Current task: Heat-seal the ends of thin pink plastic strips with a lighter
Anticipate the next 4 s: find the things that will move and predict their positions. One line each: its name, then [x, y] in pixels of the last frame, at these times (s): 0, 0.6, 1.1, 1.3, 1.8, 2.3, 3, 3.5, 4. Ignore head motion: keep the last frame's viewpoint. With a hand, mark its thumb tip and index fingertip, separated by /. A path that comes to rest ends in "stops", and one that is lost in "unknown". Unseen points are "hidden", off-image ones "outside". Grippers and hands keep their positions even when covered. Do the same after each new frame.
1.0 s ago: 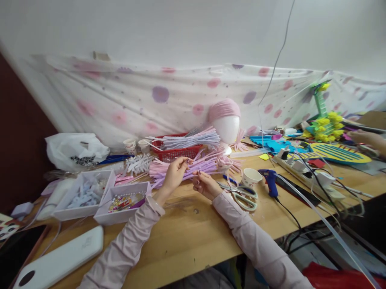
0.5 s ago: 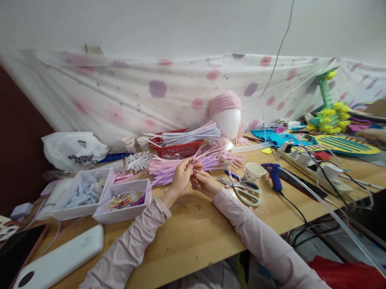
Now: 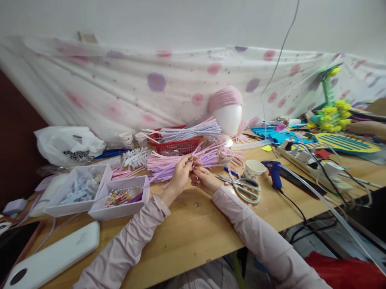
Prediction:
thin pink plastic strip: [193, 166] [190, 165] [190, 165] [190, 165] [187, 165] [177, 164] [181, 165] stops
left hand: [194, 158]/[197, 159] [190, 158]/[192, 158] [190, 160]/[192, 160] [190, 160]/[192, 161] [187, 157]/[188, 159] [168, 143]/[169, 145] [174, 145]/[175, 148] [175, 145]/[176, 147] [177, 145]/[179, 147]
right hand: [193, 168]/[192, 172] [192, 167]/[189, 170] [190, 169]/[190, 173] [190, 169]/[189, 173] [189, 168]/[188, 175] [186, 170]/[185, 179] [186, 175]/[186, 180] [185, 176]/[181, 174] [182, 179]/[179, 183]

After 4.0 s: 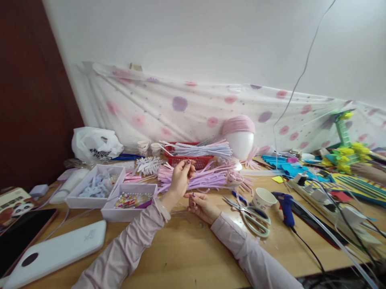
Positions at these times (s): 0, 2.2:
thin pink plastic strip: [191, 182] [193, 198]
left hand: [193, 161]/[194, 163] [144, 168]/[136, 167]
right hand: [192, 195]/[187, 198] [190, 198]/[193, 207]

